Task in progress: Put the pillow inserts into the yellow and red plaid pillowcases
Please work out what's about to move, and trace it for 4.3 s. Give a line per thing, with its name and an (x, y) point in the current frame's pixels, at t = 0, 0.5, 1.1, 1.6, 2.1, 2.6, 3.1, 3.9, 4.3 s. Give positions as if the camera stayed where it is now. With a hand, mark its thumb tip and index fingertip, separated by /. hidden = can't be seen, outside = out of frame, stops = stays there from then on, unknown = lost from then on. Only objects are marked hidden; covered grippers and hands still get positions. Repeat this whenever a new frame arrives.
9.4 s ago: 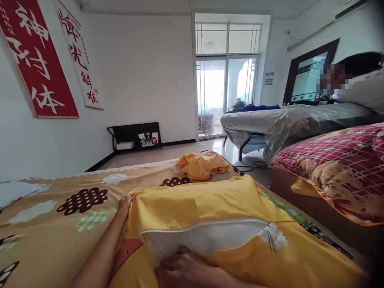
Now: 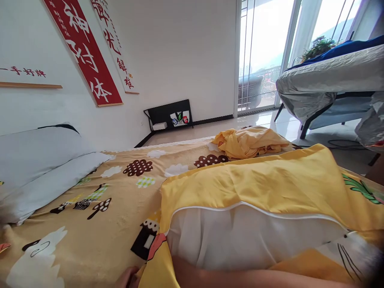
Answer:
yellow zippered pillowcase: hidden (255, 199) (253, 208) (240, 223) (242, 237) (222, 208) (216, 240) stops
white pillow insert: hidden (247, 238) (231, 243) (237, 232) (238, 215) (213, 159) (211, 207) stops

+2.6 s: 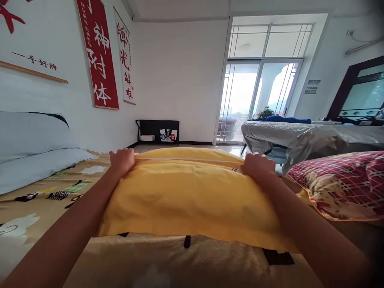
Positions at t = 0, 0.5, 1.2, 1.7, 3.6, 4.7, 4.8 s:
yellow zippered pillowcase: (189, 192) (182, 225) (182, 224) (182, 223) (179, 213) (181, 208) (181, 204)
white pillow insert: (189, 162) (182, 202) (182, 203) (182, 203) (177, 201) (181, 198) (181, 196)
left hand: (134, 157)/(134, 157) (144, 207)/(140, 205) (143, 206)/(139, 206) (139, 206)/(138, 206) (131, 195)/(133, 193) (152, 200)/(151, 211) (149, 198)/(149, 209)
right hand: (244, 165)/(246, 162) (220, 207)/(227, 199) (227, 209)/(230, 201) (227, 209)/(230, 201) (223, 202)/(220, 197) (214, 208)/(211, 206) (226, 208)/(220, 206)

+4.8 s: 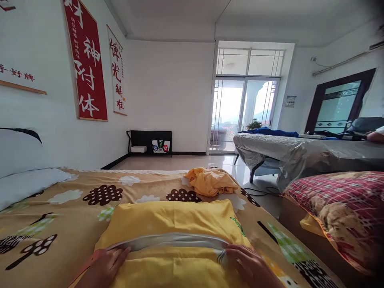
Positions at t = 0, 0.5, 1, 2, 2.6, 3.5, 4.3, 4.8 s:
yellow zippered pillowcase: (173, 254) (176, 243) (183, 231) (181, 230) (178, 231) (182, 231) (182, 230) (186, 235)
white pillow insert: (173, 241) (169, 236) (174, 240) (169, 240) (166, 242) (167, 238) (167, 235) (197, 248)
left hand: (130, 248)/(130, 263) (187, 271)/(198, 251) (191, 268)/(198, 253) (230, 245)/(231, 253) (229, 246)/(228, 248) (232, 258)/(236, 260) (226, 274)/(222, 274) (196, 272)/(194, 277)
right hand: (231, 258)/(222, 253) (240, 256)/(232, 247) (231, 255)/(229, 249) (238, 254)/(236, 246) (231, 262)/(230, 251) (231, 260)/(233, 251) (231, 262)/(232, 257) (238, 262)/(236, 259)

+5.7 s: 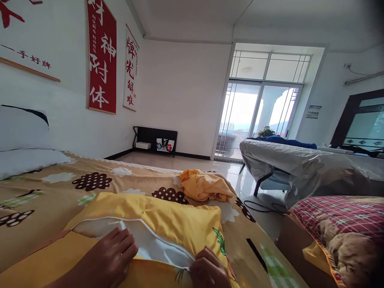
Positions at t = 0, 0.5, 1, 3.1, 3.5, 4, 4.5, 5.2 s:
yellow zippered pillowcase: (144, 234) (145, 233) (143, 233) (143, 232) (141, 250) (134, 253) (136, 250) (136, 249)
white pillow insert: (143, 242) (144, 240) (143, 240) (133, 229) (115, 227) (116, 232) (128, 231) (128, 232)
left hand: (127, 247)/(138, 255) (138, 262)/(151, 260) (143, 261)/(152, 269) (152, 263)/(150, 260) (155, 234)/(153, 234) (186, 257)/(175, 267) (205, 256)/(203, 257) (200, 252)/(201, 257)
right hand: (194, 264)/(192, 272) (193, 264)/(191, 271) (184, 276)/(183, 274) (199, 267)/(200, 272) (210, 247)/(204, 250) (217, 262)/(209, 257) (216, 265)/(208, 259) (215, 269)/(207, 263)

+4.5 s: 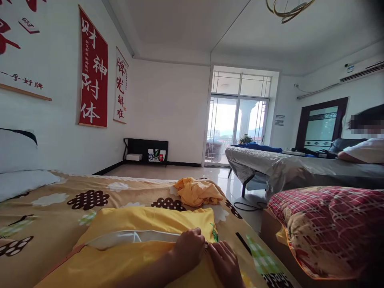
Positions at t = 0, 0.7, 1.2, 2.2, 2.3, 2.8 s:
white pillow insert: (141, 237) (141, 237) (141, 238) (134, 237) (133, 237) (105, 237)
left hand: (204, 245)/(203, 248) (200, 244)/(201, 249) (201, 242)/(202, 248) (192, 236)/(193, 240) (186, 234)/(188, 240) (145, 227)/(142, 233)
right hand: (212, 250)/(206, 247) (212, 251)/(206, 250) (211, 248)/(205, 250) (211, 249)/(209, 253) (212, 251)/(209, 252) (202, 248)/(204, 257)

